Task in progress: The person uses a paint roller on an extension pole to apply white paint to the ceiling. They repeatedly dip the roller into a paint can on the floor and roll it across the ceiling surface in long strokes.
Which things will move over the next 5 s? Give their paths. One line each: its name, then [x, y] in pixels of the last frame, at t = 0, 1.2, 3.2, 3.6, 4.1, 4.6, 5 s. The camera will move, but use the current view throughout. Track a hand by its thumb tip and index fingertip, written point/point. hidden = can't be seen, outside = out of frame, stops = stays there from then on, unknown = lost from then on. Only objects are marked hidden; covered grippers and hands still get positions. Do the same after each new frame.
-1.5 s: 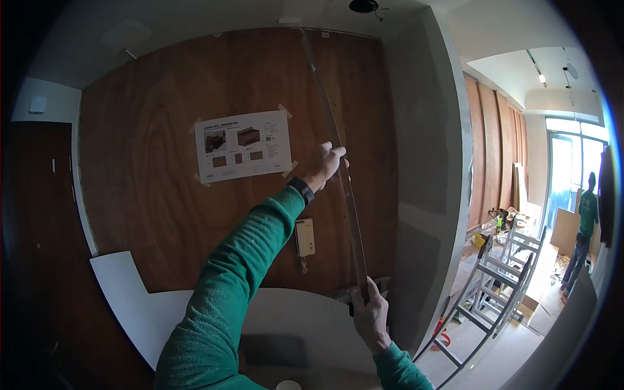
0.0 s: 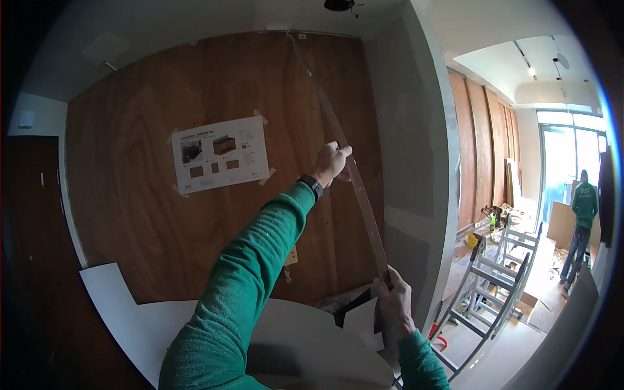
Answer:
paint roller on wooden extension pole: [352, 171] [454, 180] [377, 166] [384, 170] [383, 168] [412, 175] [442, 172]
left hand: [349, 148]/[348, 154] [484, 244]/[460, 246] [372, 141]/[369, 149] [380, 146]/[376, 153] [377, 141]/[374, 149] [420, 172]/[407, 176] [460, 207]/[442, 205]
right hand: [379, 281]/[384, 267] [421, 377]/[426, 363] [403, 267]/[406, 255] [409, 274]/[413, 262] [410, 261]/[413, 249] [430, 311]/[432, 298] [439, 344]/[443, 331]

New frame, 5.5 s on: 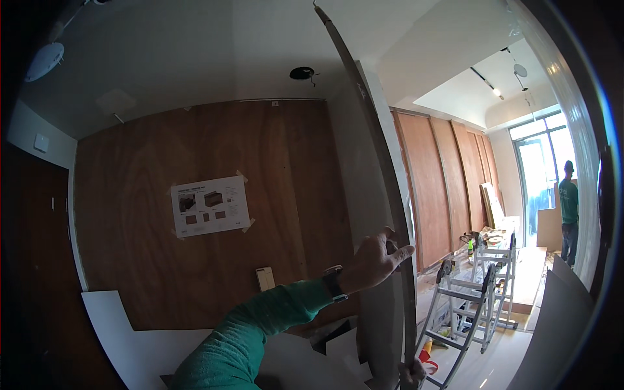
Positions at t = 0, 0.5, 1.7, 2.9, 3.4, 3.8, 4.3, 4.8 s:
paint roller on wooden extension pole: [397, 210] [416, 211] [342, 217] [366, 217] [401, 214] [422, 208] [388, 198] [352, 202]
left hand: [412, 249]/[398, 246] [426, 249]/[415, 244] [346, 214]/[335, 211] [376, 229]/[369, 230] [414, 254]/[403, 254] [436, 249]/[423, 245] [397, 227]/[387, 213] [353, 220]/[349, 211]
right hand: [405, 369]/[407, 362] [413, 365]/[415, 363] [368, 294]/[372, 286] [393, 322]/[396, 313] [413, 344]/[416, 346] [422, 352]/[423, 354] [397, 374]/[399, 370] [372, 376]/[376, 367]

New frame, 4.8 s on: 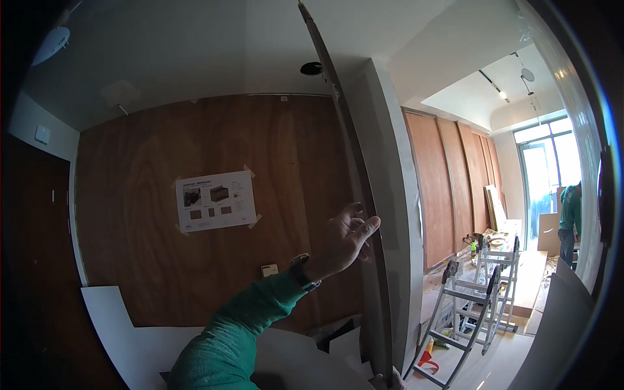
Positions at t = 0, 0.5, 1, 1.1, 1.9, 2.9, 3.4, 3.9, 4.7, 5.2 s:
paint roller on wooden extension pole: [369, 200] [329, 213] [311, 222] [309, 220] [289, 222] [309, 228] [327, 229] [338, 232] [291, 247] [279, 237]
left hand: [373, 218]/[366, 208] [336, 222]/[336, 224] [314, 219]/[314, 223] [312, 217]/[309, 219] [289, 214]/[291, 218] [313, 259]/[314, 257] [329, 288]/[327, 280] [336, 292]/[333, 278] [294, 260]/[294, 264] [282, 233]/[280, 234]
right hand: [381, 376]/[385, 367] [358, 350]/[365, 338] [332, 302]/[337, 292] [329, 298]/[334, 289] [307, 306]/[313, 297] [324, 379]/[333, 369] outside/[339, 389] outside [308, 361]/[315, 351] [290, 310]/[295, 299]

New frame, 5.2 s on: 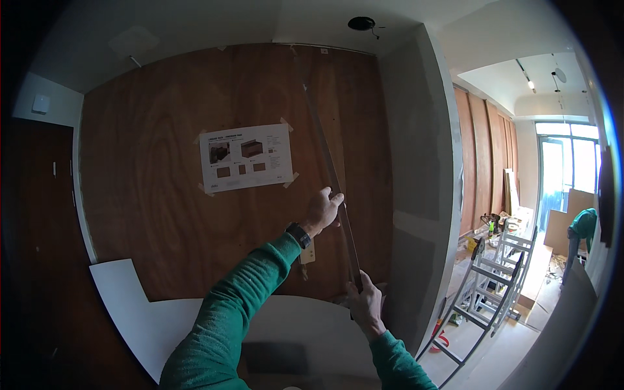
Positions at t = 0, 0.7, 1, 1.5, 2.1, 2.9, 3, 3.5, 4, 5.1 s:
paint roller on wooden extension pole: [339, 200] [328, 233] [337, 244] [343, 320] outside outside outside outside outside outside
left hand: [342, 195]/[336, 196] [333, 201]/[334, 206] [330, 201]/[336, 205] [306, 305]/[315, 301] outside outside outside outside outside outside
right hand: [351, 284]/[356, 271] outside outside outside unknown

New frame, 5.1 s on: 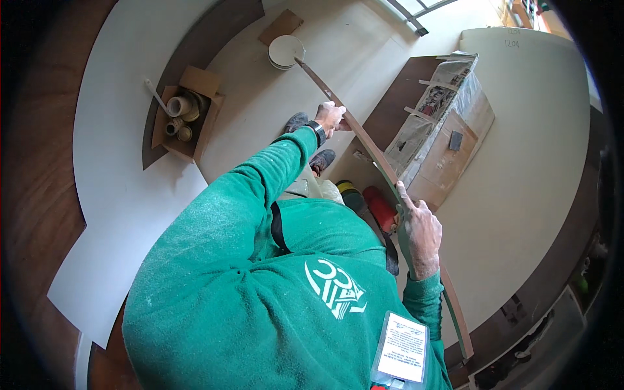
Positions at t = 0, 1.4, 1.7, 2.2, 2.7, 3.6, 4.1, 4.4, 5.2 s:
paint roller on wooden extension pole: [359, 132] [345, 173] [347, 176] [342, 181] [341, 177] [445, 104] hidden hidden hidden
left hand: [345, 108]/[345, 107] [340, 145]/[339, 146] [346, 152]/[342, 153] [342, 156]/[338, 158] [347, 171]/[341, 167] [456, 219]/[484, 191] unknown
right hand: [409, 212]/[403, 184] [371, 258]/[375, 242] [366, 267]/[374, 254] [361, 280]/[362, 278] [356, 273]/[356, 266] [382, 180]/[388, 169] [407, 171]/[413, 158] [408, 146]/[412, 134] [568, 173]/[572, 165]

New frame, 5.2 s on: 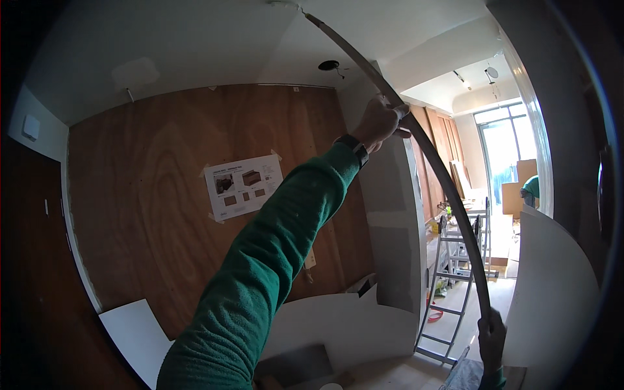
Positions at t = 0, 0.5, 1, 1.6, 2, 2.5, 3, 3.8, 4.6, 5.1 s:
paint roller on wooden extension pole: [421, 136] [393, 173] [343, 180] [340, 179] [353, 174] [384, 174] [414, 175] [384, 177] [341, 192] [339, 193]
left hand: [407, 106]/[400, 101] [388, 161]/[378, 150] [335, 163]/[327, 157] [333, 164]/[331, 163] [345, 158]/[342, 154] [390, 167]/[377, 156] [423, 170]/[404, 152] [385, 169]/[368, 162] [341, 188]/[325, 183] [339, 185]/[331, 184]
right hand: [483, 321]/[486, 312] [447, 274]/[450, 268] [381, 243]/[386, 239] [379, 244]/[383, 240] [399, 276]/[402, 268] [414, 304]/[420, 295] [428, 311]/[433, 303] [420, 292]/[424, 284] [370, 248]/[372, 242] [367, 243]/[369, 237]

